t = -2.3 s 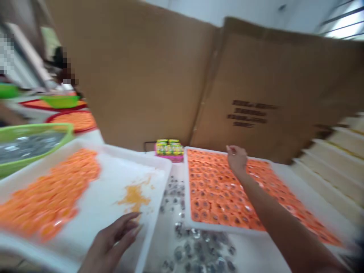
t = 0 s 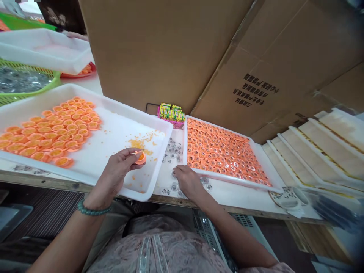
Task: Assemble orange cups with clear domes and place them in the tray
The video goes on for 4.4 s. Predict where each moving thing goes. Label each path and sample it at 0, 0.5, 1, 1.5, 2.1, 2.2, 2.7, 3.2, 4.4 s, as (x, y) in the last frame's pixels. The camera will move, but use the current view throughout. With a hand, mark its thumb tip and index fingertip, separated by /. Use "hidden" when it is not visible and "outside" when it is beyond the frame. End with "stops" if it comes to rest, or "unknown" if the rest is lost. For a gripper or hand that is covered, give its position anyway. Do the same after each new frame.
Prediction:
clear dome: hidden hidden hidden hidden (159, 157) (157, 157) (150, 157) (147, 154) (144, 161)
left hand: (143, 154)/(142, 152) (143, 153)/(142, 152) (141, 153)/(141, 151) (141, 153)/(140, 151) (147, 161)/(144, 151) (147, 161)/(144, 151) (146, 163)/(144, 153) stops
right hand: (176, 174)/(174, 175) (171, 166)/(168, 165) (170, 171)/(167, 169) (167, 172)/(163, 170) (162, 161)/(161, 150) (159, 160)/(158, 152) (152, 156)/(151, 155) (149, 155)/(145, 150) (143, 161)/(142, 158)

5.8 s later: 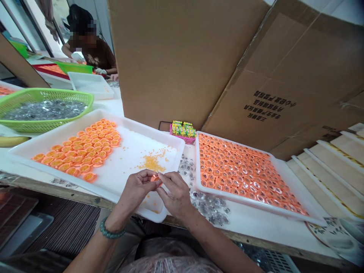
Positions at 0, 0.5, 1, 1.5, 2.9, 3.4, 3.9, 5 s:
orange cup: (155, 178) (158, 177) (157, 178) (156, 179) (241, 153) (256, 153) hidden hidden
orange cup: (89, 177) (89, 177) (89, 177) (89, 177) (89, 177) (89, 177) (89, 177) (124, 163)
clear dome: (155, 177) (159, 175) (157, 176) (156, 178) (242, 152) (257, 153) hidden hidden
right hand: (161, 186)/(157, 173) (166, 174)/(163, 167) (163, 184)/(158, 173) (161, 186)/(157, 174) (241, 151)/(237, 153) (253, 153)/(254, 152) unknown

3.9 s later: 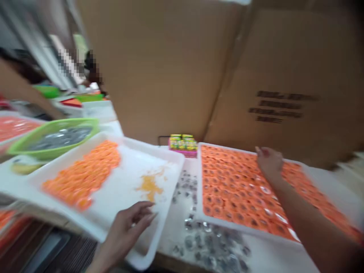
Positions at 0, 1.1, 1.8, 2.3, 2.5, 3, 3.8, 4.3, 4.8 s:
orange cup: (84, 203) (113, 188) (143, 211) (133, 198) (132, 197) (129, 197) (132, 197) (127, 199) (131, 200)
left hand: (152, 218)/(152, 208) (106, 206)/(112, 203) (138, 214)/(148, 202) (131, 205)/(137, 192) (131, 206)/(135, 190) (130, 204)/(132, 192) (130, 204)/(131, 194) (130, 207)/(130, 197) (134, 210)/(136, 193)

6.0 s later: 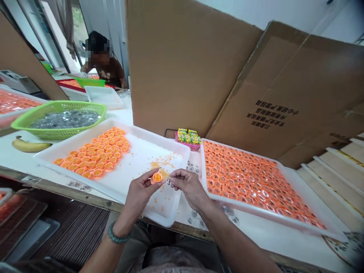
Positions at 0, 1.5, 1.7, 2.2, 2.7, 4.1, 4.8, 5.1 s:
clear dome: (168, 182) (157, 178) (157, 179) (158, 180) (158, 178) (157, 174) stops
left hand: (164, 182)/(160, 169) (163, 180)/(164, 175) (162, 181)/(164, 176) (162, 182)/(163, 177) (162, 180)/(166, 174) (158, 177)/(158, 168) stops
right hand: (170, 178)/(171, 178) (157, 175)/(158, 174) (157, 175)/(158, 175) (159, 174)/(159, 176) (161, 171)/(160, 173) (160, 180)/(157, 171) (163, 181)/(160, 172) (162, 182)/(159, 173)

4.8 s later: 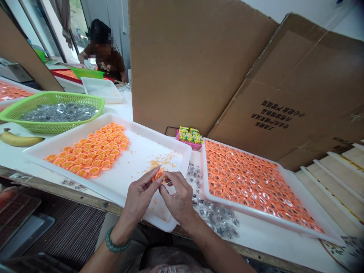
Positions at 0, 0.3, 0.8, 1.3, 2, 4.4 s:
left hand: (162, 179)/(160, 168) (161, 180)/(160, 170) (161, 179)/(157, 173) (165, 181)/(164, 174) (168, 184)/(165, 180) (176, 187)/(170, 182)
right hand: (165, 183)/(162, 174) (164, 184)/(161, 174) (161, 188)/(162, 174) (166, 187)/(161, 176) (165, 187)/(161, 179) (264, 146)/(262, 147)

